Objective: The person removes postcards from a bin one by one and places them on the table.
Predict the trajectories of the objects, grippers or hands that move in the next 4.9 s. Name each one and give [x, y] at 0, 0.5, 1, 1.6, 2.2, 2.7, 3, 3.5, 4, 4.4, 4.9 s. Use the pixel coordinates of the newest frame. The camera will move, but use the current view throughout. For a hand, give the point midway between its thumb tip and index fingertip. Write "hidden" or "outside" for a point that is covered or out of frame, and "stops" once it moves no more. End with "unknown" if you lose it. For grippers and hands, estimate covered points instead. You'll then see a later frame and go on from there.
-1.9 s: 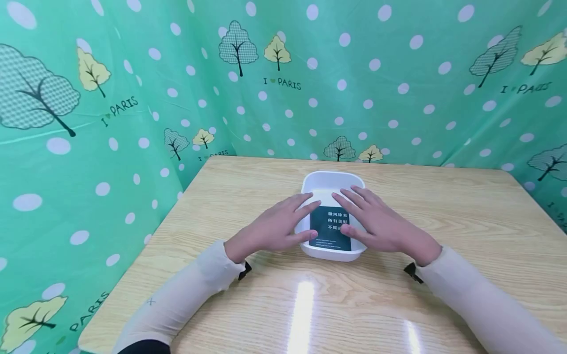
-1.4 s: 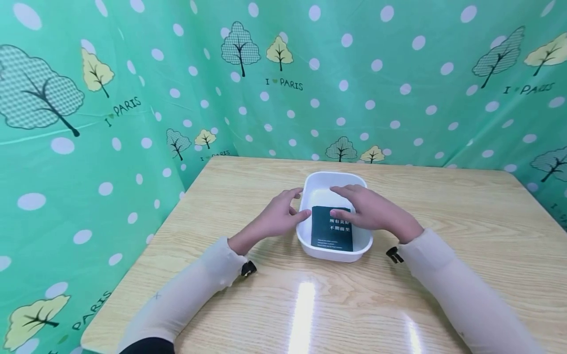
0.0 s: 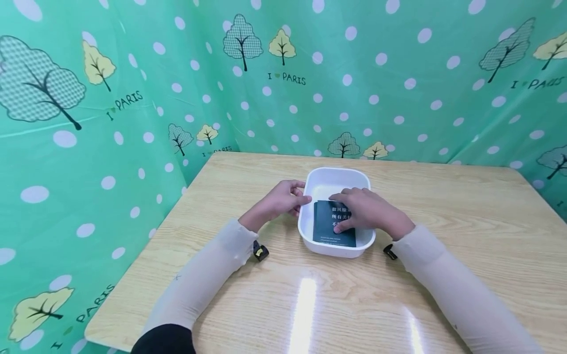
dark green postcard with three rows of small white text: [337, 223] [337, 218] [339, 214] [366, 170] [408, 171] [403, 200] [400, 209] [398, 217] stops
right hand: [329, 216] [333, 205] [337, 191] [381, 146] [426, 143] [408, 177] [402, 191] [397, 200] [387, 191] [364, 176] [341, 188]

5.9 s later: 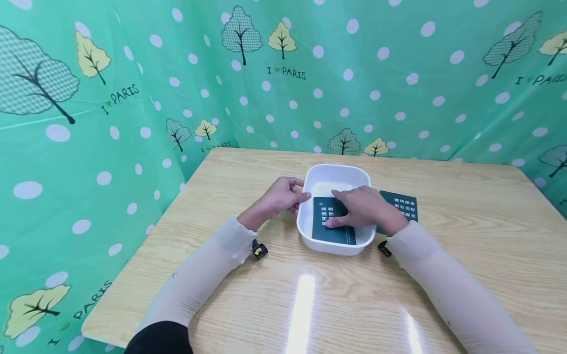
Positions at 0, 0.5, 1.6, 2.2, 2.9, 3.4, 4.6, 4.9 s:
dark green postcard with two sideways lines of white text: [334, 220] [333, 221] [333, 215] [334, 212] [346, 180] [386, 150] [401, 204] [400, 210]
right hand: [327, 209] [329, 211] [330, 199] [337, 184] [362, 158] [412, 127] [407, 177] [405, 189]

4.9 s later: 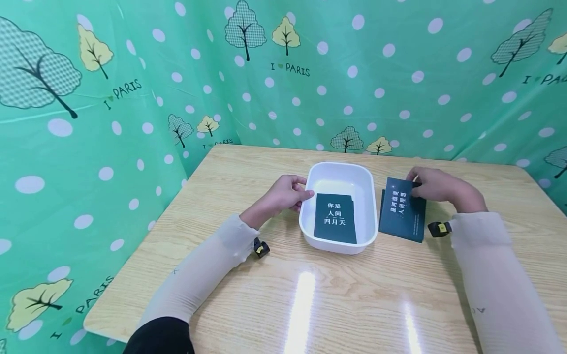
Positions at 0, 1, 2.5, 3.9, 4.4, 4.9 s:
right hand: [409, 188] [404, 196] [370, 174] [333, 209] stops

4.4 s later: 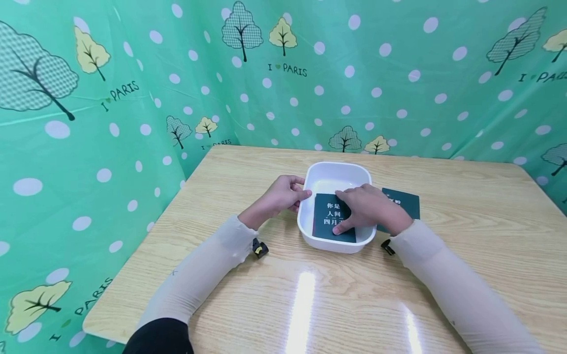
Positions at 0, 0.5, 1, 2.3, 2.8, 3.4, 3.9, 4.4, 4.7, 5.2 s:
dark green postcard with three rows of large white characters: [333, 218] [334, 217] [334, 214] [345, 178] [373, 162] [412, 154] [416, 181] [404, 201] [402, 205] [399, 211]
right hand: [332, 212] [331, 211] [331, 204] [361, 155] [391, 137] [436, 123] [432, 147] [408, 178] [403, 186] [398, 195]

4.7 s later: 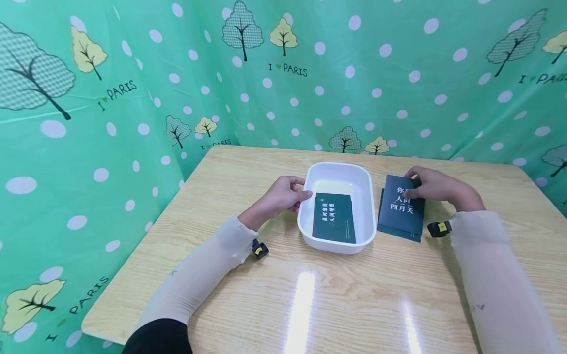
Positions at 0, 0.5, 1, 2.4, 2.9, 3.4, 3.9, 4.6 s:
right hand: [403, 187] [399, 196] [398, 198] [383, 174] [348, 177] [333, 192] [330, 203] [329, 210]

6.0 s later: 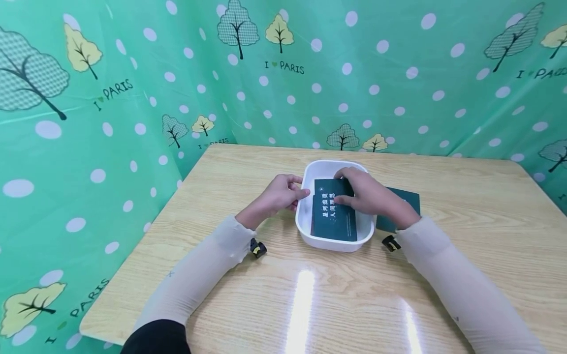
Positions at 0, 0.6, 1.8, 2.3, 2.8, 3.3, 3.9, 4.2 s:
dark green postcard with two sideways lines of white text: [335, 209] [341, 196] [393, 157] [409, 174] [406, 193] [400, 206] [398, 211] [398, 212]
right hand: [332, 190] [346, 171] [419, 130] [430, 144] [416, 165] [407, 184] [401, 193] [401, 194]

